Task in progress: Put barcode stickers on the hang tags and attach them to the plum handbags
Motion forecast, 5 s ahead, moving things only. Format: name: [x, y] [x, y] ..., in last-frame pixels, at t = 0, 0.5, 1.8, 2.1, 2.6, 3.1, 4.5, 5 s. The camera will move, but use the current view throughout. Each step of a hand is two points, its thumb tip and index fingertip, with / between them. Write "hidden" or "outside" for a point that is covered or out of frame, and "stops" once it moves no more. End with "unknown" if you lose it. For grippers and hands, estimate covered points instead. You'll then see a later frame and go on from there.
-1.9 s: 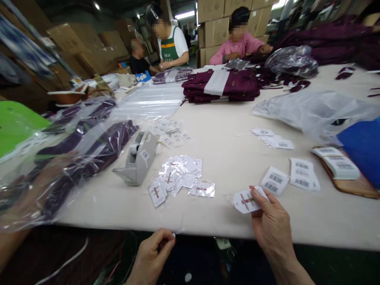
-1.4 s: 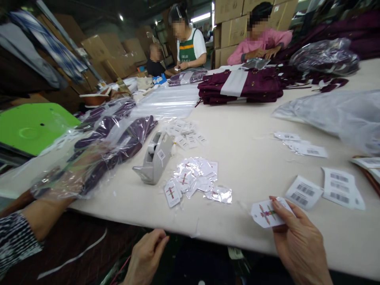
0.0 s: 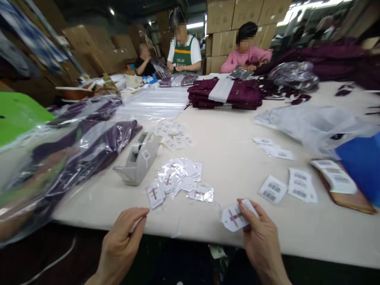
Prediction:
white hang tag with clear sleeve: [237, 216] [260, 234] [258, 235] [258, 234] [263, 234] [272, 233] [244, 206] [246, 206]
short barcode sticker backing strip: [273, 189] [273, 189] [273, 189] [273, 189] [273, 189] [273, 189] [273, 189] [266, 204]
left hand: [147, 220]/[151, 213] [263, 249]/[253, 251] [251, 242]/[243, 253] [259, 238]/[252, 236] [251, 234]/[242, 242] [243, 241]/[238, 230] [231, 211]/[228, 206] [266, 218]/[263, 210]
right hand: [243, 205]/[243, 202] [259, 222]/[258, 216] [253, 231]/[250, 234] [256, 231]/[249, 232] [276, 226]/[271, 232] [288, 223]/[279, 227] [294, 248]/[291, 248] [278, 208]/[284, 209]

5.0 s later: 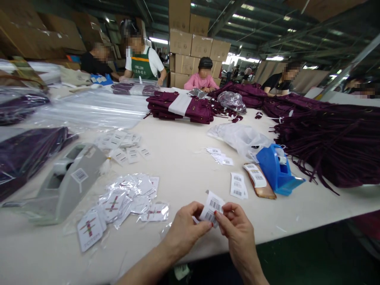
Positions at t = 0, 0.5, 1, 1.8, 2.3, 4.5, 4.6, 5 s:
short barcode sticker backing strip: [212, 209] [219, 237] [219, 242] [217, 244] [222, 240] [214, 176] stops
left hand: [209, 224]/[208, 216] [221, 247]/[219, 254] [225, 246]/[218, 259] [223, 251]/[219, 261] [226, 255]/[223, 264] unknown
right hand: [218, 212]/[223, 210] [224, 246]/[219, 231] [228, 248]/[221, 239] [228, 249]/[221, 243] [243, 241]/[234, 233] outside/[258, 241] outside/[261, 247] outside/[246, 258]

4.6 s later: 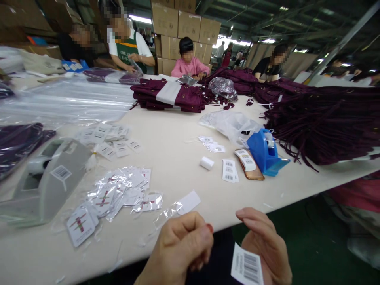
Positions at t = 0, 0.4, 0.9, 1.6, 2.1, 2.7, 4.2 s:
white barcode sticker: [247, 267] [222, 264] [199, 234] [191, 203] stops
right hand: [266, 284]/[248, 223] [223, 281]/[236, 233] [213, 238]/[216, 216] [194, 197]/[196, 204] [191, 198]/[193, 205] [192, 198]/[193, 205] [231, 196]/[231, 198]

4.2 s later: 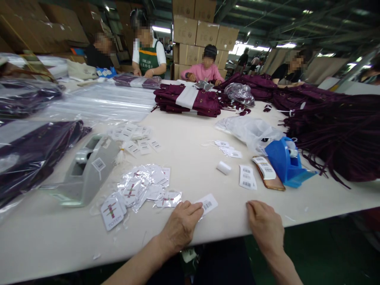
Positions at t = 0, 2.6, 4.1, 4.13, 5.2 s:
white hang tag with clear sleeve: [206, 204] [220, 211] hidden hidden hidden
white barcode sticker: [207, 204] [221, 214] hidden hidden hidden
white hang tag with clear sleeve: hidden hidden [156, 177] [156, 176] [211, 198]
left hand: [194, 215]/[204, 212] [213, 210]/[207, 213] [152, 170]/[155, 171] [153, 168]/[155, 169] [208, 196]/[202, 204]

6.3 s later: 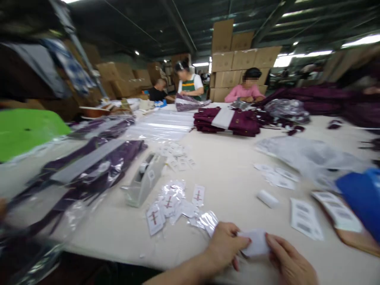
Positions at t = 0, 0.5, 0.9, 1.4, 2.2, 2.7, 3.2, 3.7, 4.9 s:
short barcode sticker backing strip: [267, 199] [267, 199] [267, 199] [267, 199] [265, 235] [253, 267] [260, 271] [260, 275] [245, 211]
white hang tag with clear sleeve: [255, 244] [259, 244] [258, 244] [256, 239] [261, 239] [264, 240] stops
left hand: [250, 241]/[245, 246] [242, 240]/[239, 246] [237, 238]/[234, 241] [248, 252]/[248, 256] [263, 243]/[258, 233] [267, 270]/[264, 270] [278, 270]/[267, 264] [269, 269]/[260, 258] [248, 199]/[243, 201]

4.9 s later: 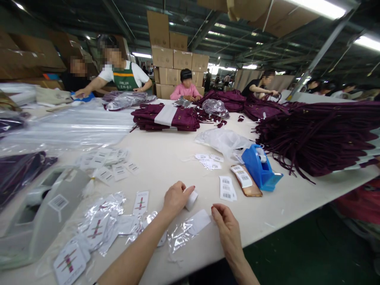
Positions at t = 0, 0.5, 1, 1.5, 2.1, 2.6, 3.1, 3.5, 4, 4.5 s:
short barcode sticker backing strip: [191, 199] [198, 214] [188, 186] stops
white barcode sticker: hidden [201, 197] [237, 244] [219, 260] [205, 223] [203, 216] [199, 213] [200, 215] [201, 217] [200, 221]
left hand: [190, 189]/[187, 192] [204, 206]/[204, 209] [192, 191]/[190, 183] [217, 245]/[211, 247] [192, 224]/[195, 221] [189, 242]/[198, 229] [186, 239]/[190, 244] [179, 244]/[182, 252] [189, 235]/[188, 239] [185, 235]/[187, 243]
right hand: [215, 209]/[213, 208] [207, 206]/[206, 201] [244, 235]/[230, 213] [214, 247]/[215, 220] [213, 226]/[213, 227] [204, 212]/[209, 216] [200, 208]/[204, 215] [200, 211]/[205, 215] [201, 213]/[207, 216] [200, 219]/[206, 220]

